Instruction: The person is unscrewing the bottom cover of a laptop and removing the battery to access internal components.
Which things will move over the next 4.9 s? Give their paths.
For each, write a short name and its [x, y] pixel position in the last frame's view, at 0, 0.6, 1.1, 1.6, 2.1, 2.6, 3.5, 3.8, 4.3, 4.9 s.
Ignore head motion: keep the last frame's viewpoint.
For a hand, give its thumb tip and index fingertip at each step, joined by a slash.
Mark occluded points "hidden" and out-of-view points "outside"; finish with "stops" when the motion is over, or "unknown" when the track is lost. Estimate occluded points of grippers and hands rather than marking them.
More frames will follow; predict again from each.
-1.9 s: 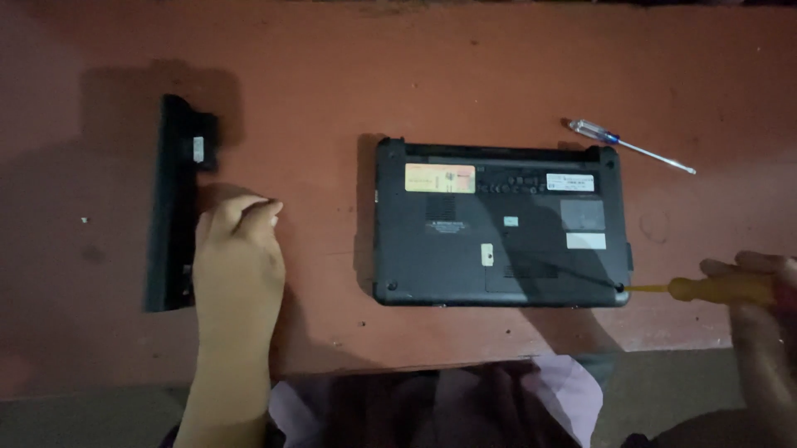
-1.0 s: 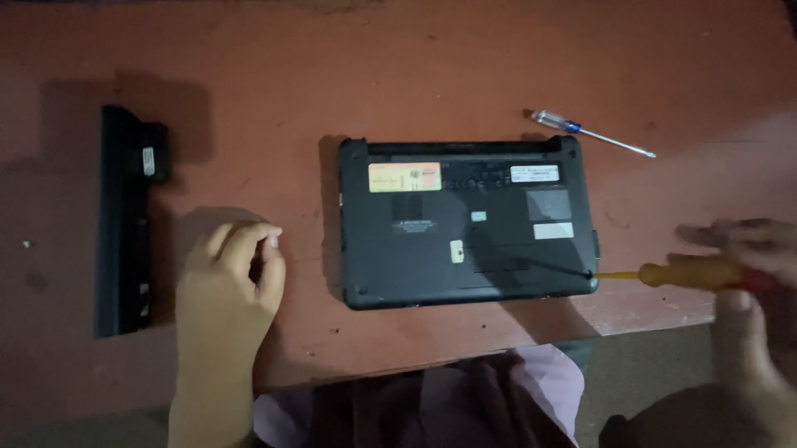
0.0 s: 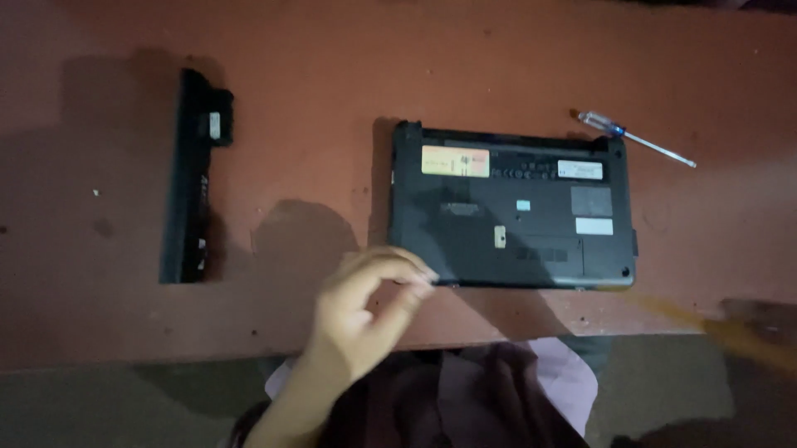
yellow screwdriver with red cap: [735, 336] [664, 354] [650, 356] [564, 296] [467, 259] [407, 256] [412, 256] [408, 251] [411, 259] [420, 245]
left hand: [424, 280]/[422, 286] [483, 331]/[483, 336] [487, 309]/[490, 322] [415, 291]/[398, 232] [406, 281]/[383, 225] [406, 281]/[382, 224] [405, 279]/[382, 222] [406, 280]/[383, 223] [408, 277]/[387, 221] [413, 278]/[390, 220]
right hand: [724, 372]/[698, 322] [740, 381]/[690, 339] [700, 391]/[756, 372] [595, 321]/[573, 288] [465, 295]/[501, 246] [408, 292]/[405, 264] [390, 273]/[398, 238] [423, 274]/[403, 229] [427, 280]/[395, 236] [412, 276]/[403, 246]

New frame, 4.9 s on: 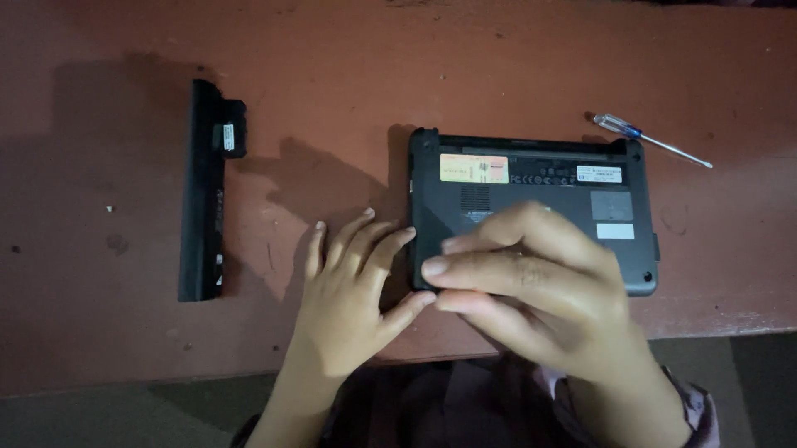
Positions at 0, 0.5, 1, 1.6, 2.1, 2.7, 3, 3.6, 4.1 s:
yellow screwdriver with red cap: [457, 273] [457, 261] [452, 263] [445, 265] [446, 261] [462, 284] [464, 279] [462, 279] [455, 284]
right hand: [444, 302]/[434, 271] [425, 304]/[424, 273] [435, 290]/[433, 270] [438, 282]/[428, 240] [430, 278]/[406, 247] [466, 301]/[429, 269] [438, 295]/[421, 260] [476, 291]/[431, 255] [460, 292]/[418, 263]

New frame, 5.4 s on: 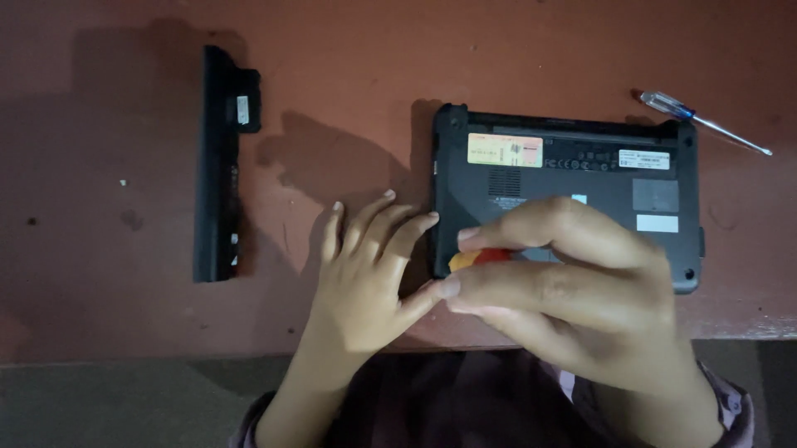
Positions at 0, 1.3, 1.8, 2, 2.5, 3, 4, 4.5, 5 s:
black HP laptop: [567, 199] [567, 199] [567, 199] [567, 199] [567, 199] [567, 199] [560, 203] [558, 192] [748, 168]
black laptop battery: [219, 164] [219, 164] [220, 149] [349, 80] [575, 95] [583, 95] [572, 118] [568, 105] hidden
yellow screwdriver with red cap: [471, 260] [724, 228] stops
small screwdriver with clear blue handle: [700, 119] [694, 127] [731, 162] [738, 154] outside stops
left hand: [448, 278]/[431, 220] [359, 258]/[306, 203] [213, 206]/[187, 194] [325, 150]/[309, 107] [527, 104]/[559, 76] [531, 103]/[554, 73] [582, 163]/[525, 101] [507, 46]/[486, 3] [515, 88]/[545, 65]
right hand: [460, 291]/[449, 290] [742, 164]/[748, 146] [748, 133]/[743, 137] [775, 124]/[761, 128] [646, 110]/[636, 77] [647, 112]/[634, 74] [584, 153]/[616, 109] [516, 124]/[519, 84] [556, 50]/[566, 6]

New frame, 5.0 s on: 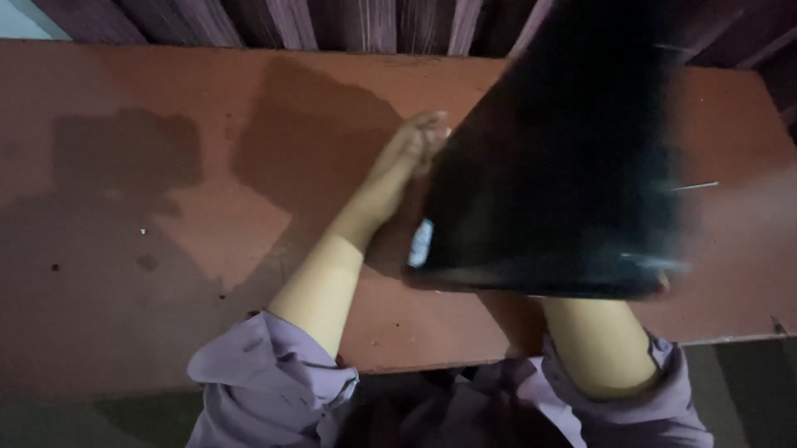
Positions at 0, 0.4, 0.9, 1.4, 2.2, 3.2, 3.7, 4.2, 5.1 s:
black HP laptop: [560, 168] [541, 203] [473, 197] [468, 200] [469, 197] [487, 138] [577, 186] [479, 219] [477, 225]
black laptop battery: hidden hidden hidden hidden hidden hidden [534, 104] [476, 143] [473, 149]
left hand: [420, 139]/[442, 121] [429, 135]/[408, 115] [420, 145]/[390, 121] [387, 132]/[383, 124] [397, 184]/[387, 117] [424, 131]/[419, 106] [454, 150]/[443, 133] [430, 153]/[421, 141] [457, 163]/[437, 154]
right hand: [432, 112]/[436, 84] [649, 121]/[644, 109] [583, 119]/[548, 117] [565, 136]/[546, 127] [381, 246]/[399, 159] [485, 217]/[494, 182] [658, 229]/[712, 187] [543, 284]/[599, 215] [555, 191]/[548, 162]

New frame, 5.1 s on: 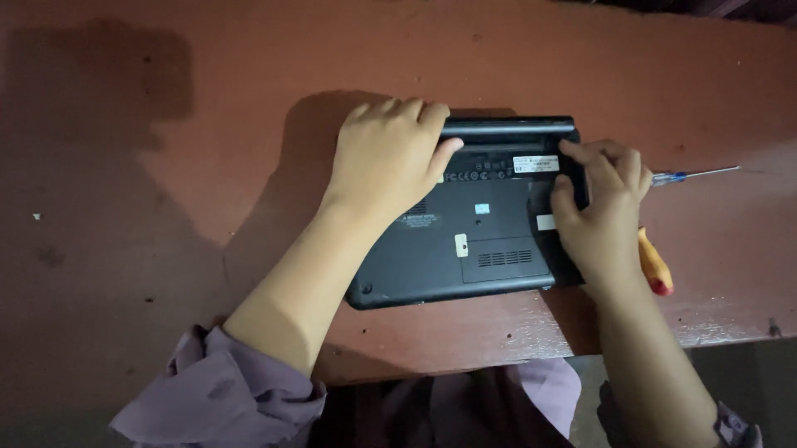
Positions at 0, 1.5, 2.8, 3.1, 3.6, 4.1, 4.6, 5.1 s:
black laptop battery: [473, 127] [468, 125] [462, 121] [464, 114] [456, 106] [446, 96] [279, 110] [1, 183]
left hand: [453, 142]/[429, 130] [347, 166]/[358, 159] [376, 144]/[362, 115] [388, 130]/[389, 104] [387, 123]/[387, 97] [379, 113]/[375, 86] [234, 160]/[222, 151] [61, 244]/[14, 227]
right hand: [567, 182]/[563, 146] [539, 141]/[544, 91] [524, 134]/[527, 102] [529, 113]/[565, 96] [520, 130]/[550, 93] [520, 133]/[541, 97] [519, 139]/[532, 106] [521, 141]/[529, 109]

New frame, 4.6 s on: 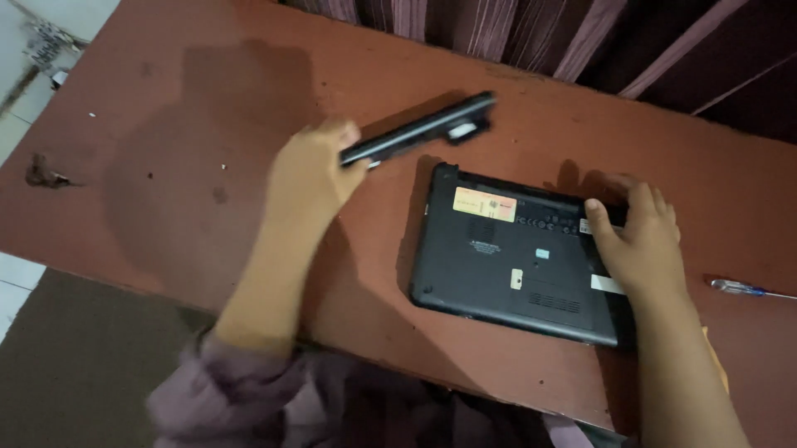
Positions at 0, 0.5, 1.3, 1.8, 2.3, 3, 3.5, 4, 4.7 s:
black laptop battery: [411, 133] [245, 134] [208, 97] hidden hidden hidden hidden [316, 103] [316, 103]
yellow screwdriver with red cap: [710, 342] hidden hidden [699, 325] [770, 321] [719, 270] [698, 257] [702, 252] [713, 257]
left hand: [360, 163]/[355, 154] [229, 190]/[208, 170] [190, 156]/[159, 150] [402, 289]/[375, 217] [474, 315]/[460, 213] [474, 317]/[461, 213] [474, 317]/[461, 213] [477, 313]/[462, 214] [477, 310]/[464, 215]
right hand: [593, 206]/[611, 183] [594, 209]/[608, 185] [652, 224]/[673, 207] [700, 391]/[726, 359] outside [735, 302]/[783, 283] [680, 290]/[744, 257] [745, 266]/[733, 252] [777, 246]/[770, 238]

